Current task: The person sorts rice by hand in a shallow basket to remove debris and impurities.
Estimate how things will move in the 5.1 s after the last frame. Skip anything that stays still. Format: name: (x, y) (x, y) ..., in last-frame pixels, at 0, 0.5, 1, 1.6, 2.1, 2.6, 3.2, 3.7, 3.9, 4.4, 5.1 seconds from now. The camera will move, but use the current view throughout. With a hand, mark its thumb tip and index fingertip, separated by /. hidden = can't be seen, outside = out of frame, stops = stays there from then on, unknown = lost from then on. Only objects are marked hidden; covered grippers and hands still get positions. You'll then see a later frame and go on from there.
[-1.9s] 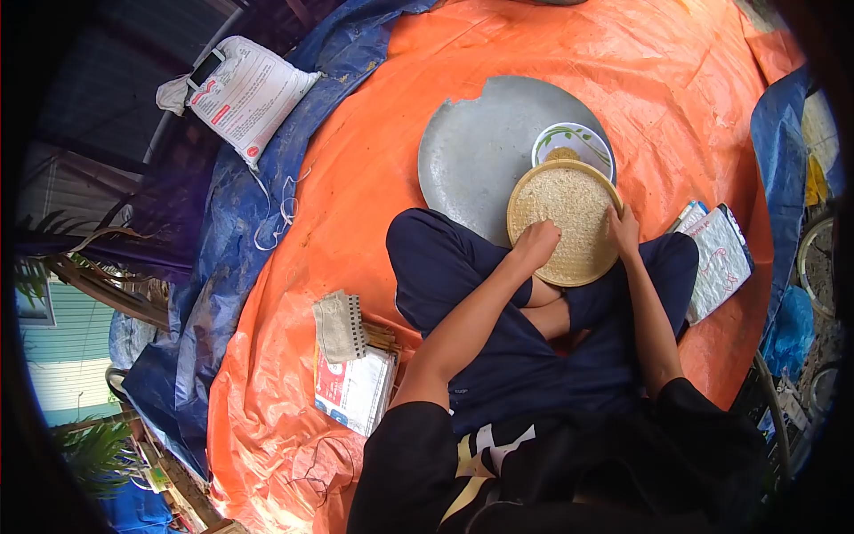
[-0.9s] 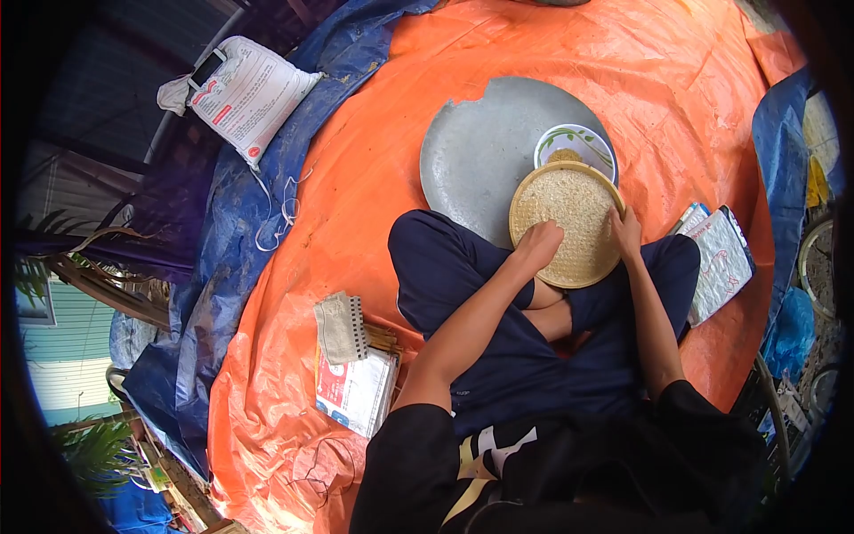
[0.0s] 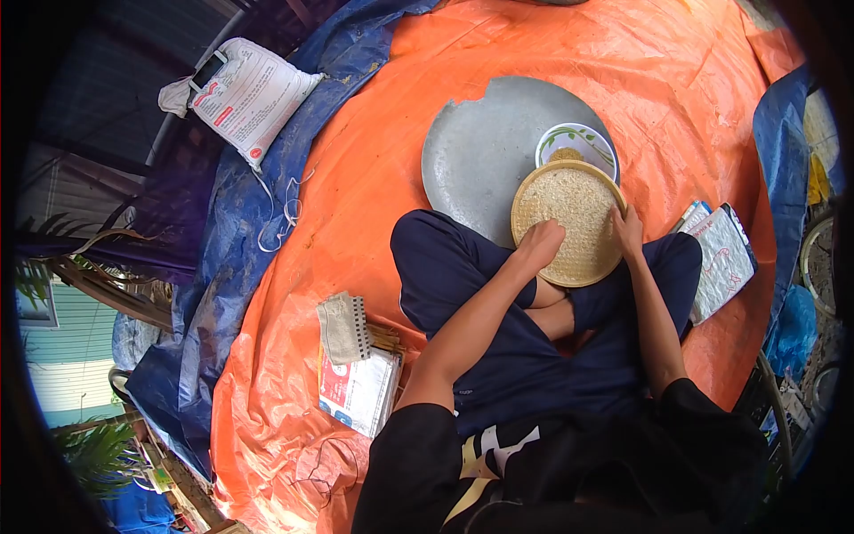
left hand: (548, 237)/(551, 238) (548, 238)/(553, 239) (548, 238)/(553, 240) (567, 240)/(567, 240) (566, 214)/(569, 215) (566, 214)/(569, 216) (569, 215)/(570, 219) (567, 211)/(572, 219) stops
right hand: (614, 204)/(621, 210) (613, 205)/(621, 212) (613, 206)/(621, 213) (621, 201)/(631, 196) (611, 228)/(606, 227) (601, 218)/(596, 221) (596, 221)/(590, 223) (622, 216)/(635, 208) (623, 223)/(641, 210) (626, 229)/(628, 211) (628, 228)/(626, 208)

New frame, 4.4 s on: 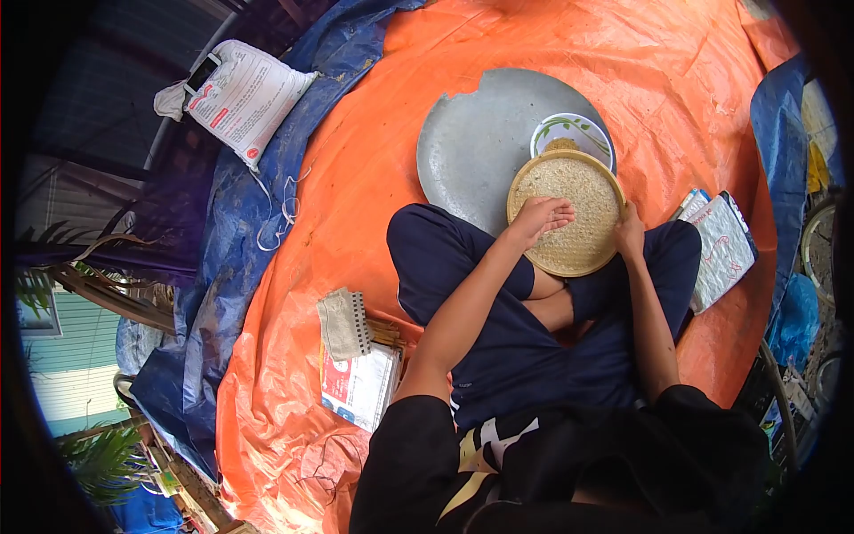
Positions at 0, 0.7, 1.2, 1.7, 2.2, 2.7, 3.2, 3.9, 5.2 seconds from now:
left hand: (562, 198)/(569, 206) (562, 197)/(569, 205) (564, 198)/(570, 205) (564, 198)/(571, 204) (564, 198)/(571, 205) (565, 199)/(572, 207) (539, 170)/(563, 178) (551, 184)/(569, 187) (568, 199)/(580, 202)
right hand: (624, 218)/(625, 200) (626, 217)/(623, 197) (622, 215)/(623, 197) (622, 214)/(623, 195) (622, 215)/(622, 196) (618, 210)/(621, 196) (626, 201)/(641, 191) (597, 211)/(596, 203) (593, 203)/(568, 205)

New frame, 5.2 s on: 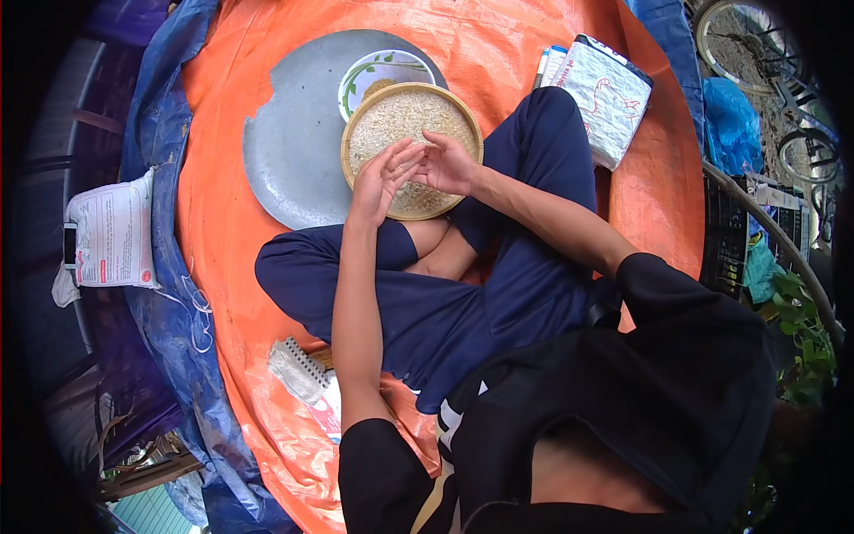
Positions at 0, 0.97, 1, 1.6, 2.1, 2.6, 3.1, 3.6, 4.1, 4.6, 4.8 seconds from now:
left hand: (389, 148)/(408, 139) (384, 145)/(395, 131) (385, 146)/(390, 134) (388, 167)/(384, 165) (389, 175)/(385, 178) (404, 199)/(398, 201) (411, 202)/(403, 204) (376, 184)/(370, 184) (394, 181)/(394, 175) (405, 189)/(405, 183) (406, 188)/(406, 184)
right hand: (425, 130)/(401, 149) (423, 133)/(394, 148) (422, 133)/(392, 149) (414, 135)/(380, 165) (413, 135)/(385, 176) (406, 158)/(391, 199) (406, 156)/(388, 199) (406, 148)/(381, 189) (406, 148)/(383, 185) (407, 149)/(388, 188) (408, 147)/(390, 187)

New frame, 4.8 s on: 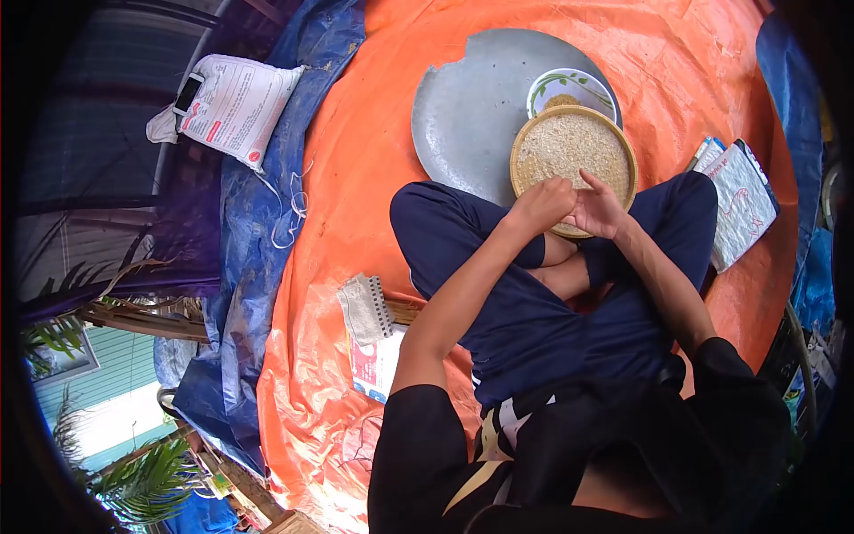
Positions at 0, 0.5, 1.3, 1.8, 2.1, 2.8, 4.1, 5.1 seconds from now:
left hand: (564, 203)/(565, 198) (563, 202)/(560, 201) (558, 206)/(557, 206) (564, 207)/(561, 206) (569, 196)/(567, 196) (568, 186)/(572, 182) (579, 205)/(578, 200) (576, 180)/(579, 185)
right hand: (581, 169)/(552, 195) (578, 171)/(546, 199) (576, 173)/(545, 205) (579, 171)/(547, 203) (589, 161)/(551, 191) (589, 158)/(548, 183) (592, 160)/(547, 184) (597, 159)/(563, 177)

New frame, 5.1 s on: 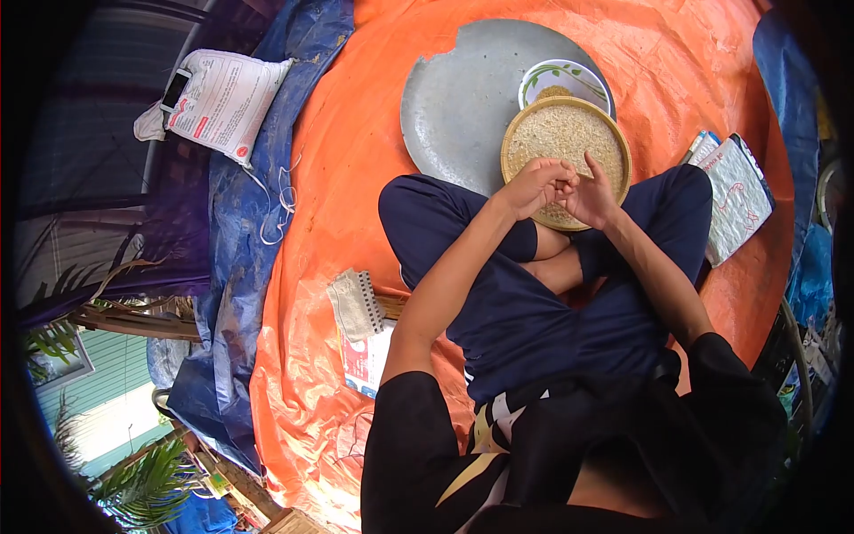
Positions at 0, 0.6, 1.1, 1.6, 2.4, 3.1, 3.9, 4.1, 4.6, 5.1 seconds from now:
left hand: (569, 173)/(572, 178) (565, 159)/(570, 176) (557, 174)/(549, 175) (560, 184)/(557, 180) (565, 189)/(568, 183) (556, 165)/(561, 169) (561, 176)/(554, 173) (563, 185)/(559, 176) (556, 183)/(551, 181) (564, 180)/(558, 181)

